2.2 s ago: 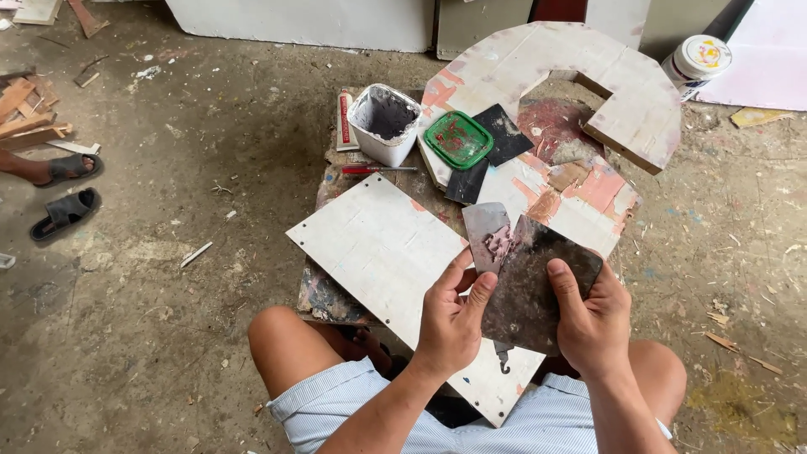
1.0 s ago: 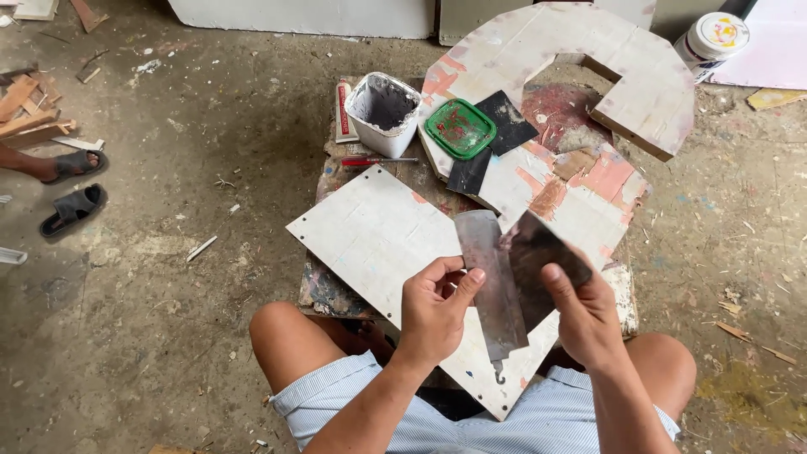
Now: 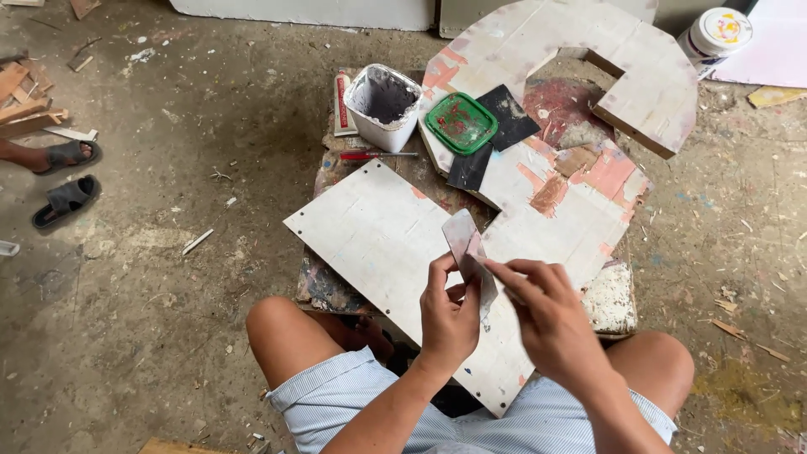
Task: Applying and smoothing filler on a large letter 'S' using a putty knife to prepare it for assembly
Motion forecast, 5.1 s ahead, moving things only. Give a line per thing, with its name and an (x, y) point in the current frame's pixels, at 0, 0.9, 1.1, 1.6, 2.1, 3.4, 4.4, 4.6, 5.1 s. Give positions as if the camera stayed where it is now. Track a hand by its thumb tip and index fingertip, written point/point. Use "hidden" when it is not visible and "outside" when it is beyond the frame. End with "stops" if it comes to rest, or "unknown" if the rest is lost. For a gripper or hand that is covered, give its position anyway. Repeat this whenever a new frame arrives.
narrow metal putty blade with hooked end: (473, 262) (470, 257) (474, 255) (467, 254) (462, 255) (480, 274) (601, 365) (512, 300) (436, 253)
wide dark rectangular metal scraper: (496, 277) (493, 276) (495, 269) (490, 276) (488, 276) (577, 235) (630, 269) (591, 279) (498, 303)
left hand: (479, 277)/(468, 258) (480, 276)/(467, 255) (480, 277)/(468, 255) (479, 275)/(465, 253) (475, 276)/(460, 253) (468, 270)/(468, 240) (581, 344)/(570, 335) (496, 285)/(486, 275) (433, 263)/(425, 247)
right hand: (512, 291)/(492, 255) (507, 290)/(490, 251) (509, 284)/(495, 244) (505, 291)/(487, 250) (504, 287)/(485, 249) (596, 255)/(603, 224) (623, 298)/(606, 294) (524, 269)/(507, 288) (516, 266)/(514, 266)

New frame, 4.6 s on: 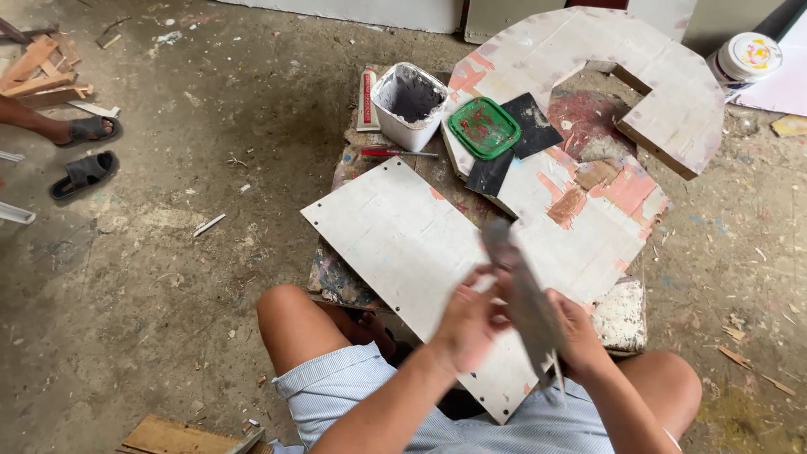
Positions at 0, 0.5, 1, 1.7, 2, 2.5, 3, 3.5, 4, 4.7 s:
narrow metal putty blade with hooked end: (525, 300) (452, 248) (448, 232) (378, 233) stops
wide dark rectangular metal scraper: (606, 286) (511, 302) (479, 277) (441, 177) (415, 171) (413, 162) (386, 162) (404, 159) (391, 161) (411, 160)
left hand: (510, 284)/(500, 274) (449, 257)/(442, 241) (447, 259)/(446, 230) (372, 236)/(370, 218) (371, 232)/(367, 217) stops
right hand: (537, 271)/(519, 289) (532, 266)/(529, 267) (498, 244)/(493, 239) (443, 177)/(433, 165) (415, 166)/(408, 161) (414, 165)/(418, 168) (391, 172)/(391, 162) (406, 164)/(405, 157) (393, 173)/(394, 162) (415, 155)/(401, 151)

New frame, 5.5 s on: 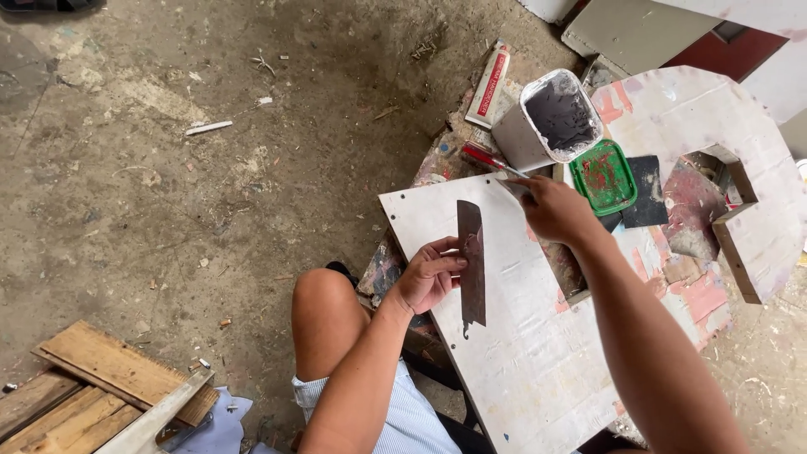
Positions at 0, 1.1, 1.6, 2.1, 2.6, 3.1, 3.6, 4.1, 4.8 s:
narrow metal putty blade with hooked end: (472, 262) (472, 263) (471, 262) (474, 256) (493, 262) (502, 273) (495, 259) (500, 274) (432, 215)
wide dark rectangular metal scraper: (516, 189) (500, 194) (509, 181) (498, 190) (551, 259) (570, 334) (527, 312) (512, 328) (561, 240)
left hand: (467, 261)/(468, 245) (467, 261)/(469, 246) (466, 260)/(468, 245) (468, 258)/(469, 242) (485, 255)/(484, 250) (493, 267)/(488, 264) (495, 272)/(491, 263) (495, 295)/(499, 284) (428, 223)/(422, 214)
right hand: (526, 198)/(508, 183) (511, 211)/(491, 189) (516, 194)/(503, 184) (496, 196)/(485, 183) (547, 252)/(537, 242) (560, 304)/(550, 311) (550, 286)/(545, 280) (542, 301)/(536, 295) (549, 225)/(548, 219)

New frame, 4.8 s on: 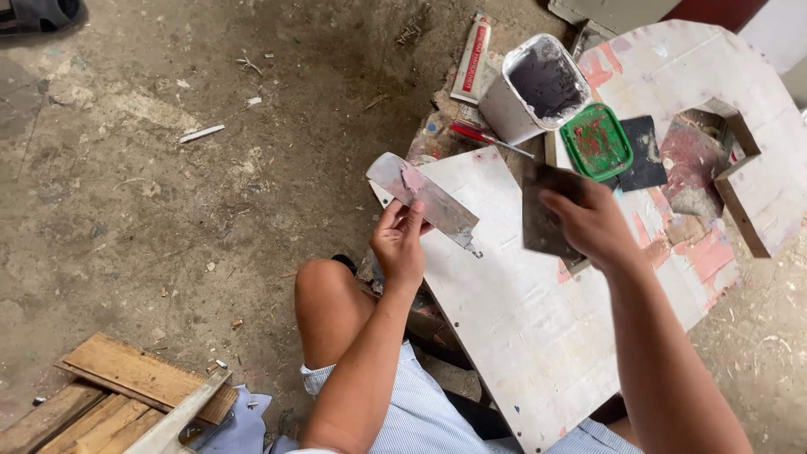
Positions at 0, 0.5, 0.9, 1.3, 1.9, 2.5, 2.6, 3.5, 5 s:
narrow metal putty blade with hooked end: (424, 198) (425, 198) (430, 199) (433, 199) (435, 200) (434, 200) (433, 201) (540, 316) (579, 340)
wide dark rectangular metal scraper: (555, 211) (494, 163) (475, 170) (504, 155) (493, 165) (510, 180) (511, 180) (616, 373) (628, 426)
left hand: (420, 206)/(414, 198) (424, 204)/(421, 202) (427, 207)/(424, 204) (430, 206)/(427, 200) (432, 206)/(428, 201) (430, 205)/(427, 200) (430, 206)/(428, 201) (528, 306)/(530, 307) (570, 355)/(569, 350)
right hand: (542, 197)/(541, 191) (500, 172)/(495, 162) (477, 183)/(475, 166) (503, 162)/(494, 153) (493, 172)/(478, 160) (499, 171)/(508, 164) (502, 167)/(512, 162) (640, 368)/(620, 364) (653, 404)/(636, 375)

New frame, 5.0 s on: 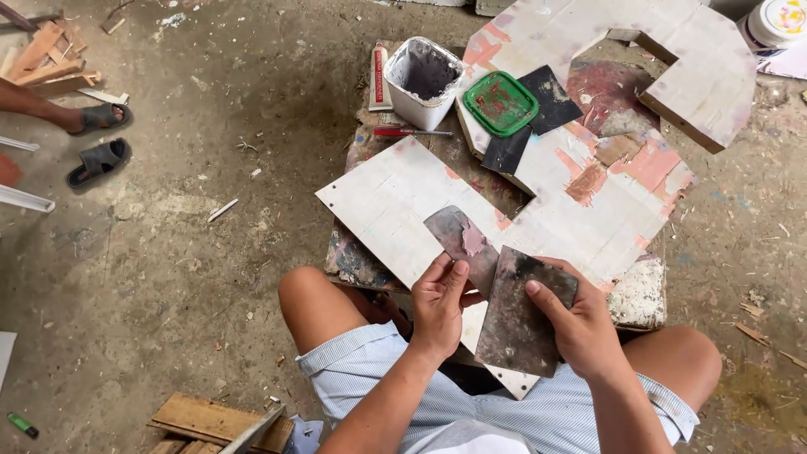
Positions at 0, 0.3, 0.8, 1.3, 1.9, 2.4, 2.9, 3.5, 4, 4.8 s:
narrow metal putty blade with hooked end: (470, 253) (488, 256) (472, 255) (475, 260) (458, 258) (485, 283) (489, 288) (499, 303) (481, 298) (479, 285)
wide dark rectangular metal scraper: (526, 311) (527, 310) (514, 303) (493, 314) (545, 275) (367, 188) (344, 182) (333, 184) (331, 200) (333, 191)
left hand: (463, 266)/(468, 265) (484, 276)/(490, 273) (471, 277)/(459, 251) (471, 281)/(475, 259) (453, 269)/(455, 257) (484, 273)/(492, 262) (483, 265)/(494, 256) (496, 268)/(507, 264) (481, 268)/(486, 267) (477, 261)/(484, 259)
right hand: (534, 284)/(528, 269) (538, 284)/(531, 267) (526, 275)/(521, 260) (514, 287)/(515, 267) (576, 253)/(578, 228) (377, 192)/(353, 183) (352, 183)/(347, 183) (340, 198)/(340, 191) (338, 202)/(332, 198) (338, 193)/(331, 194)

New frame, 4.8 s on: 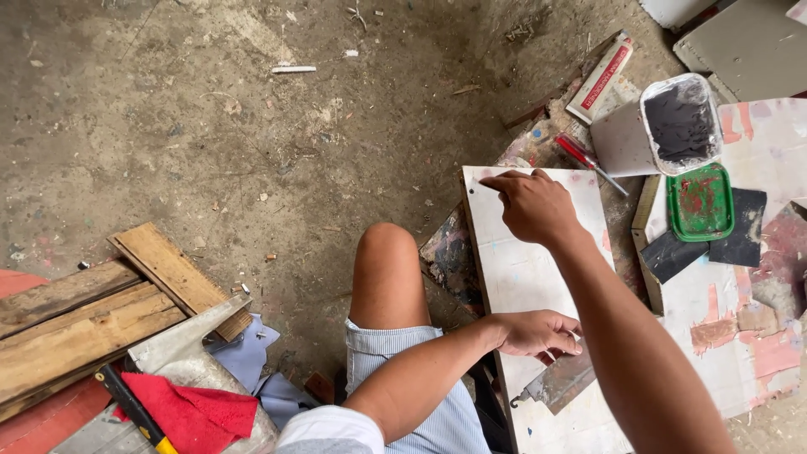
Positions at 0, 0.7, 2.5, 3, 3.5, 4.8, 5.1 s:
narrow metal putty blade with hooked end: (569, 373) (567, 375) (534, 334) (583, 348) (658, 421) outside outside
wide dark rectangular metal scraper: (494, 184) (487, 191) hidden outside outside outside outside
left hand: (584, 351)/(589, 351) (584, 351)/(584, 352) (530, 325)/(541, 311) (579, 325)/(578, 322) (659, 397)/(657, 388) outside/(731, 443) outside/(692, 443)
right hand: (502, 193)/(485, 183) (503, 194)/(479, 190) (703, 20)/(716, 21) (801, 403)/outside outside/(718, 443) outside outside

